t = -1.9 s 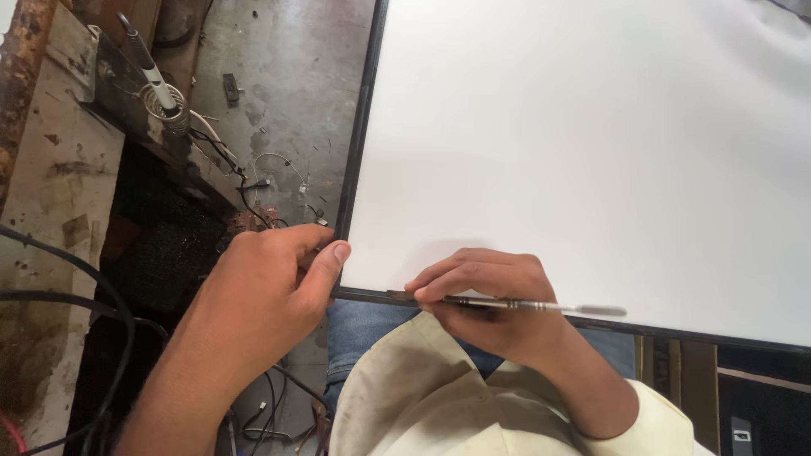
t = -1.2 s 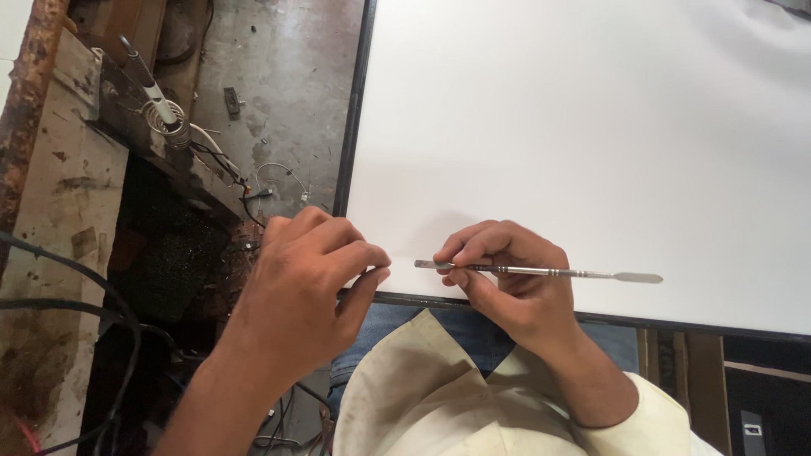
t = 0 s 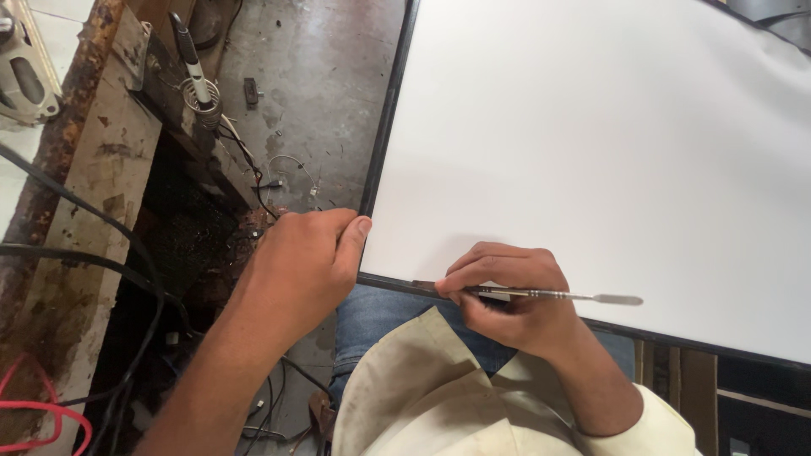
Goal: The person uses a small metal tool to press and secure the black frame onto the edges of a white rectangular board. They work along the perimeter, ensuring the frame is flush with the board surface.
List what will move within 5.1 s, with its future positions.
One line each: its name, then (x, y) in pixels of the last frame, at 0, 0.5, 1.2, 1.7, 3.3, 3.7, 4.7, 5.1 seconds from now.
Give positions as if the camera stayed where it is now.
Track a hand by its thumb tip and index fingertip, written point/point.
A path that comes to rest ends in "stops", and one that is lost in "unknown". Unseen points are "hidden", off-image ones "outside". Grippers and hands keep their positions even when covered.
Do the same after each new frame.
white panel with black frame: (640, 139) (693, 151) (697, 167) (714, 174) hidden hidden hidden hidden
thin metal spatula tool: (526, 293) (546, 288) (480, 268) (492, 254) outside outside outside (699, 55)
left hand: (366, 218)/(357, 246) (374, 216)/(364, 200) (379, 229)/(372, 255) (383, 225)/(385, 246) unknown
right hand: (465, 296)/(445, 286) (476, 285)/(462, 272) (428, 292)/(445, 253) (437, 282)/(449, 251) outside outside outside (700, 71)/(689, 59)

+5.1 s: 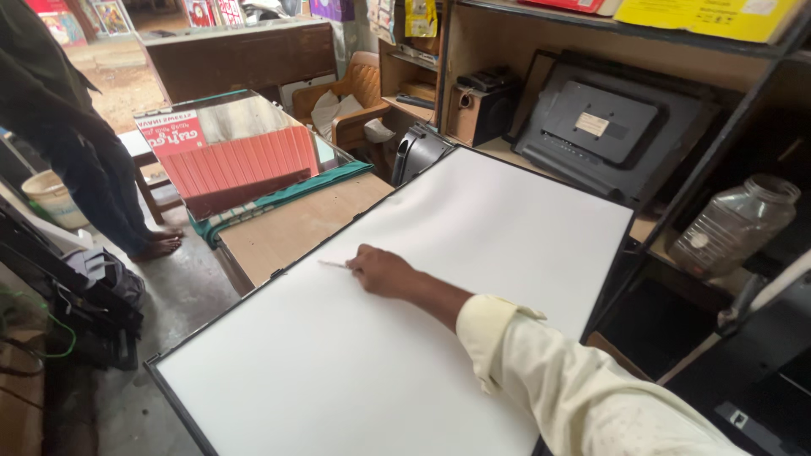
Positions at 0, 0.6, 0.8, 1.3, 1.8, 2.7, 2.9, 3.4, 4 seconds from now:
white panel with black frame: hidden hidden (445, 311) (412, 309) (411, 327) (417, 351) (417, 354) stops
thin metal spatula tool: (351, 266) (537, 411) (576, 411) outside outside outside stops
right hand: (356, 272)/(352, 268) (524, 404)/(524, 417) (557, 407)/(556, 420) outside outside outside outside stops

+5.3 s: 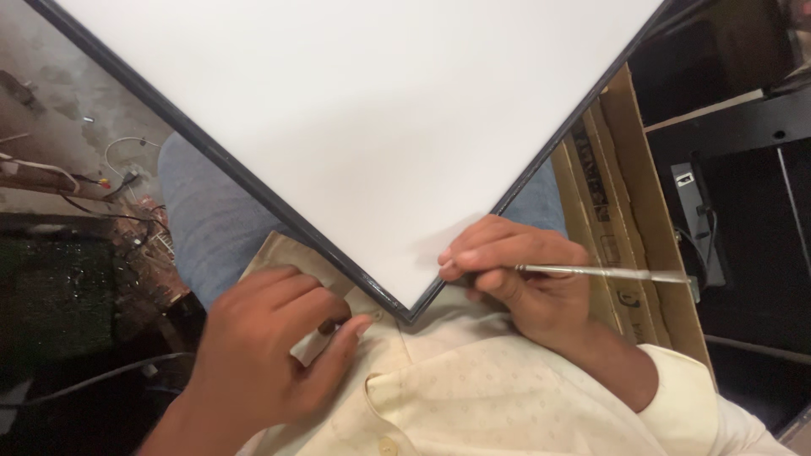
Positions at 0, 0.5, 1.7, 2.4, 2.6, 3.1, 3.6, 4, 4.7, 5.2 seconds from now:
white panel with black frame: (367, 6) outside outside outside outside outside outside (362, 2) (372, 7) (372, 9)
thin metal spatula tool: (564, 270) (542, 247) (482, 327) (506, 281) (507, 280) (456, 311) (462, 304) (463, 302) (438, 308) (455, 299)
curled black adhesive strip: hidden hidden hidden hidden hidden hidden hidden (376, 283) (383, 289) (375, 253)
left hand: (375, 326)/(362, 310) (384, 347)/(393, 311) (387, 317)/(389, 275) (396, 348)/(373, 308) (381, 326)/(371, 313) (377, 292)/(364, 283) (361, 288)/(351, 263) (364, 299)/(356, 286) (363, 295)/(359, 276) (351, 286)/(344, 272)
right hand: (485, 278)/(467, 260) (480, 231)/(466, 220) (393, 308)/(436, 307) (432, 271)/(458, 260) (430, 269)/(453, 257) (386, 299)/(420, 294) (392, 280)/(441, 286) (389, 284)/(435, 286) (388, 291)/(417, 292) (386, 273)/(434, 282)

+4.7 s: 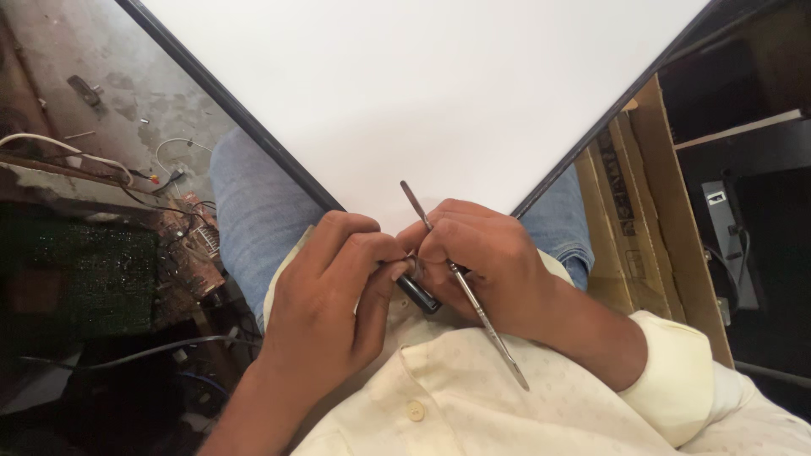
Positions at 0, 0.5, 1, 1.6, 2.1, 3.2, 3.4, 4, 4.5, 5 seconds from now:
white panel with black frame: (418, 10) (418, 12) (422, 15) (420, 3) (420, 3) (420, 3) (420, 3) outside outside outside
thin metal spatula tool: (464, 284) (481, 274) (450, 271) (477, 255) (477, 250) (529, 233) (583, 231) (588, 312) (549, 323) (544, 321)
curled black adhesive strip: (414, 262) (409, 229) (388, 224) (395, 204) hidden hidden hidden hidden hidden hidden
left hand: (396, 266)/(394, 247) (385, 259)/(380, 244) (380, 254)/(378, 239) (371, 262)/(373, 191) (345, 236)/(329, 194) (221, 237)/(252, 194) (235, 230)/(240, 188) (328, 231)/(328, 217) (406, 272)/(417, 276) (414, 273)/(423, 277)
right hand: (418, 268)/(445, 266) (418, 249)/(462, 257) (397, 253)/(427, 248) (409, 242)/(444, 240) (416, 226)/(416, 216) (490, 193)/(466, 165) (512, 194)/(494, 150) (487, 306)/(495, 296) (469, 297)/(487, 288) (463, 294)/(485, 286)

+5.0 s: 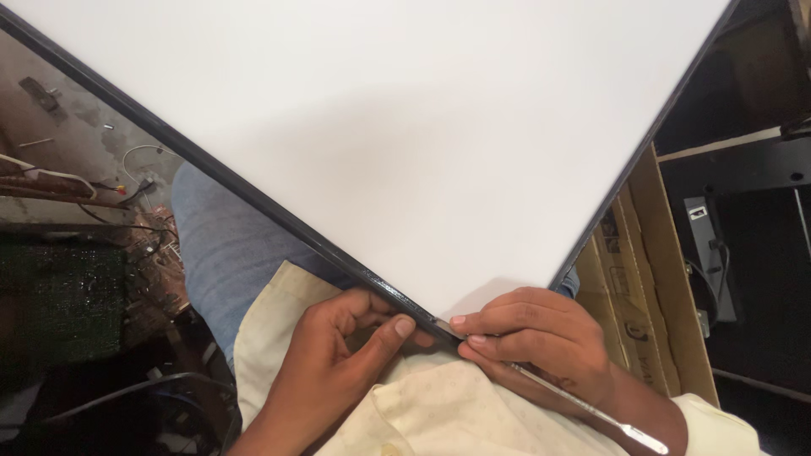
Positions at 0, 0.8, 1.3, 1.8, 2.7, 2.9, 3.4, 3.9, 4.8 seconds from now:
white panel with black frame: (405, 38) (429, 20) (431, 20) (412, 24) (408, 58) (406, 58) (403, 60) (412, 59) (414, 56)
thin metal spatula tool: (547, 384) (607, 325) (592, 349) (602, 331) (575, 394) (570, 393) (555, 396) (578, 376) (545, 364)
left hand: (406, 323)/(416, 324) (411, 350)/(434, 329) (419, 313)/(425, 299) (168, 200)/(150, 239) (390, 309)/(395, 330) (391, 311)/(389, 331) (390, 309)/(395, 326) (418, 356)/(402, 355) (417, 323)/(413, 307)
right hand: (460, 348)/(484, 343) (551, 301)/(526, 285) (525, 313)/(481, 288) (497, 319)/(474, 291) (474, 348)/(477, 345) (467, 350)/(473, 347) (455, 345)/(459, 341) (473, 341)/(480, 333) (448, 326)/(484, 328)

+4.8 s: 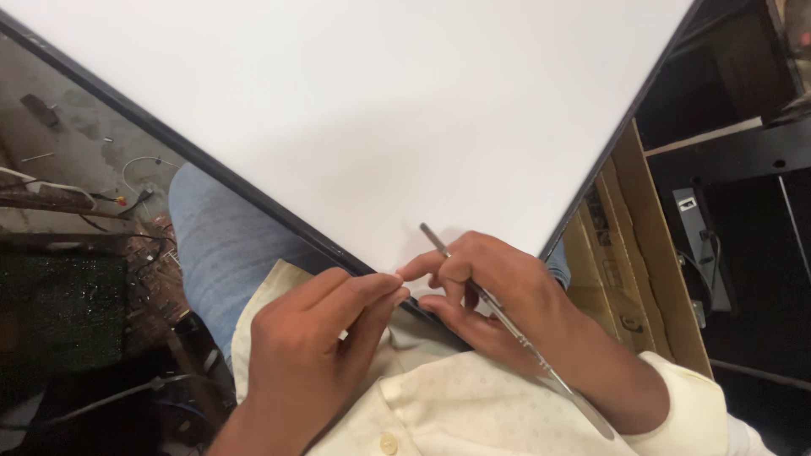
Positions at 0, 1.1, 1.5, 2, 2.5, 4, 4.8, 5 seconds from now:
thin metal spatula tool: (516, 331) (490, 329) (503, 307) (503, 323) (556, 333) (547, 356) (550, 342) (525, 356)
left hand: (394, 296)/(390, 280) (385, 306)/(389, 291) (395, 310)/(395, 282) (391, 311)/(398, 313) (40, 256)/(58, 182) (363, 277)/(364, 312) (391, 319)/(376, 304) (376, 285)/(367, 316)
right hand: (425, 300)/(458, 298) (424, 300)/(459, 307) (426, 290)/(471, 285) (435, 326)/(444, 286) (451, 322)/(454, 305) (433, 320)/(457, 320) (441, 331)/(460, 314) (425, 326)/(447, 316)

